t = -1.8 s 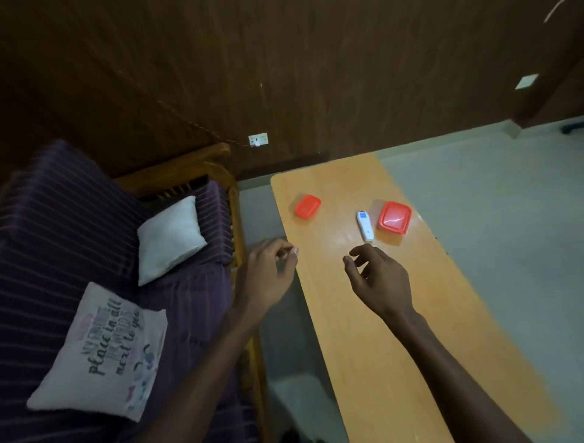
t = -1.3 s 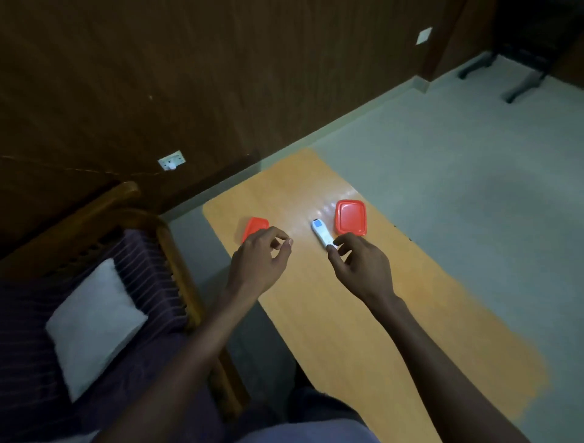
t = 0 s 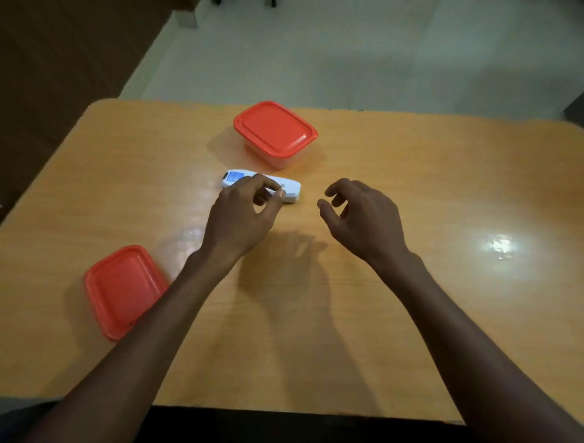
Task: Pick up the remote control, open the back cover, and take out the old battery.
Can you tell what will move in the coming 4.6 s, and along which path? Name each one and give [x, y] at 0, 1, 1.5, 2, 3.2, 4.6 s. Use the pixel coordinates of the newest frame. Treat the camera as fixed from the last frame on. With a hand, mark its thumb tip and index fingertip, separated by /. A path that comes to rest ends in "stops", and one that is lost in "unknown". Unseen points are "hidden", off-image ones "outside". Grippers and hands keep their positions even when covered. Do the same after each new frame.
white remote control: [262, 184] [262, 184] [263, 208] [315, 255] [313, 250] [291, 250]
white battery cover: [289, 190] [289, 190] [288, 223] [307, 293] [315, 304] [367, 270]
left hand: [279, 194]/[278, 192] [243, 248]/[242, 240] [260, 235]/[250, 222] [298, 265]/[303, 237] [311, 262]/[299, 231] [293, 257]/[284, 239]
right hand: [321, 202]/[329, 194] [269, 217]/[283, 181] [268, 233]/[286, 208] [313, 268]/[317, 247] [315, 264]/[319, 225] [350, 255]/[361, 241]

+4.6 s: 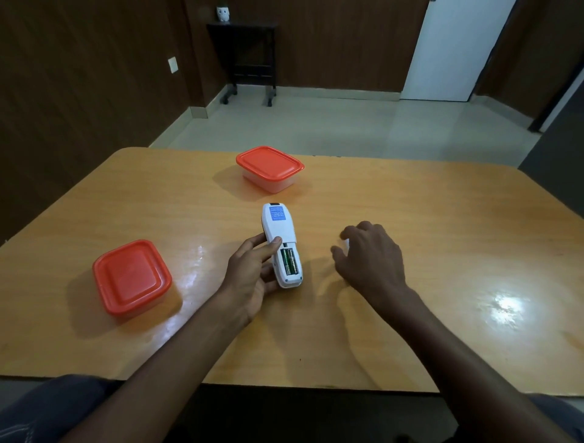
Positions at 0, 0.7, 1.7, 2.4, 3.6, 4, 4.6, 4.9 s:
white remote control: [282, 245] [290, 241] [284, 243] [284, 240] [276, 245] [275, 262] [266, 273] [266, 273]
white battery cover: [347, 245] [360, 247] stops
black and green battery: [286, 261] [294, 268] [329, 247] hidden hidden hidden hidden hidden
black and green battery: [292, 260] [300, 267] [295, 263] [296, 260] [314, 253] [332, 257] hidden hidden
left hand: [283, 243]/[276, 233] [288, 242]/[282, 231] [284, 241]/[278, 232] [287, 243]/[277, 232] [279, 237]/[269, 230] [280, 250]/[273, 245] [253, 220]/[250, 233] [243, 215]/[244, 223]
right hand: [334, 243]/[342, 234] [289, 289]/[295, 249] [329, 239]/[327, 230] [292, 265]/[304, 253] [323, 257]/[318, 252] [342, 253]/[343, 259] [301, 232]/[306, 223] [284, 191]/[281, 178]

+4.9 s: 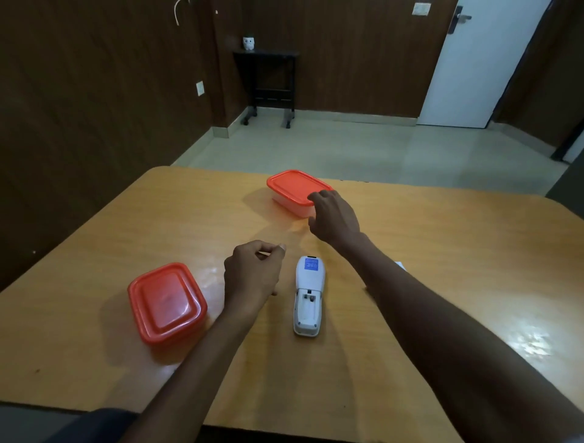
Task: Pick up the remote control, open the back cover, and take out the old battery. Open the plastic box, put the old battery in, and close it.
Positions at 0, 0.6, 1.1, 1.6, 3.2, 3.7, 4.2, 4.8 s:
clear rectangular plastic box: [297, 201] [311, 215] [369, 265] [369, 268] [378, 279] [369, 277] [347, 265] [349, 267]
red rectangular lid: [298, 186] [311, 205] [368, 259] [370, 280] [371, 273] [363, 272] [364, 269] [441, 217]
left hand: [282, 242]/[282, 250] [297, 225]/[291, 234] [341, 284]/[331, 254] [369, 279]/[340, 247] [309, 235]/[354, 250] unknown
right hand: [318, 216]/[314, 204] [341, 237]/[338, 232] [409, 266]/[424, 230] [394, 262]/[420, 237] [404, 261]/[413, 248] [385, 269]/[409, 233] [387, 267]/[390, 233] [460, 234]/[459, 225]

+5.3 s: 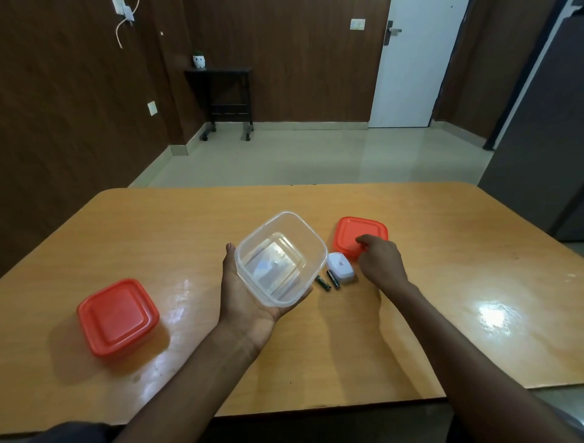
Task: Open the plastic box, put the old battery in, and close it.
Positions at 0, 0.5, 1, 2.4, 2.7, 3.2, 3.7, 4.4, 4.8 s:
black and green battery: [333, 279] [333, 279] [333, 279] [333, 279] [333, 279] [333, 314] [381, 272] [399, 304] [399, 304]
black and green battery: [322, 282] [322, 282] [322, 282] [310, 295] [302, 301] [310, 304] [360, 271] [365, 307] [365, 307]
clear rectangular plastic box: [281, 258] [324, 272] [382, 302] [388, 306] stops
left hand: [238, 242]/[275, 244] [292, 272]/[306, 262] [335, 328]/[356, 305] [321, 297]/[311, 282] [315, 304]/[309, 293] [308, 302]/[303, 295] [363, 277]/[358, 279] [364, 246]/[362, 251] [336, 237]/[340, 235]
right hand: [370, 257]/[359, 240] [368, 262]/[356, 251] [417, 286]/[411, 276] [325, 287]/[330, 271] [328, 311]/[322, 295] [331, 297]/[335, 285] [384, 283]/[376, 268] [405, 259]/[403, 258] [406, 245]/[398, 253]

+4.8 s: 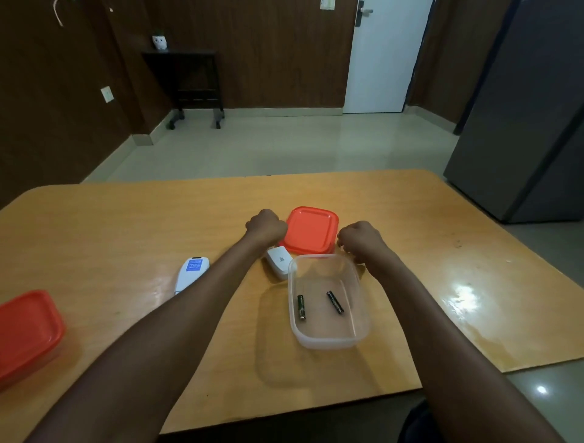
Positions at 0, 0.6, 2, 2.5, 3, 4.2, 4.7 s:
clear rectangular plastic box: [328, 301] [328, 301] [328, 301] [328, 301] [291, 334] [280, 320] [280, 320]
red rectangular lid: [310, 230] [321, 236] [293, 313] [291, 318] [288, 321] [276, 307] [278, 308]
left hand: [277, 233]/[280, 231] [286, 227]/[298, 214] [253, 311]/[251, 295] [245, 312]/[247, 293] [255, 331]/[245, 311] [258, 338]/[241, 294] [242, 311]/[239, 306]
right hand: [348, 239]/[341, 247] [357, 217]/[354, 218] [323, 294]/[317, 294] [316, 298]/[309, 294] [319, 328]/[311, 303] [289, 332]/[301, 280] [308, 287]/[307, 290]

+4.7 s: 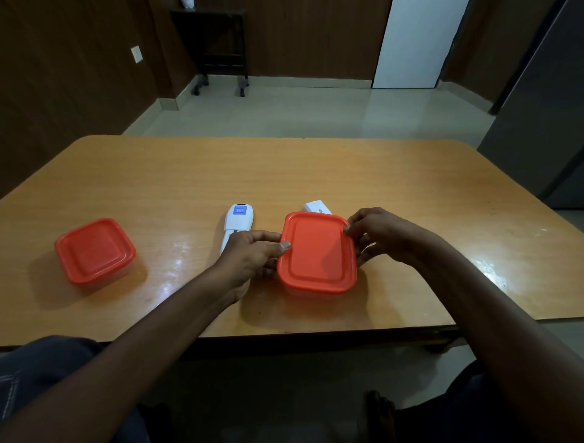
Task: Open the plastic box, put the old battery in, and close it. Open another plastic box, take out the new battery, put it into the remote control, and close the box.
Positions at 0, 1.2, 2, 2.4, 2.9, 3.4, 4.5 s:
clear rectangular plastic box: [317, 265] [328, 271] [360, 273] [431, 215] [448, 166] [455, 148] hidden
red rectangular lid: [317, 252] [327, 258] [362, 259] [435, 202] [453, 155] [458, 137] hidden
left hand: [290, 247]/[287, 243] [291, 257]/[283, 243] [308, 246]/[310, 239] [379, 247]/[378, 227] [389, 202]/[376, 190] [394, 193]/[382, 181] [72, 251]/[68, 239]
right hand: [348, 233]/[346, 236] [346, 221]/[344, 227] [378, 301]/[357, 231] [415, 217]/[441, 219] [436, 170]/[442, 171] [441, 146]/[451, 147] [107, 239]/[119, 235]

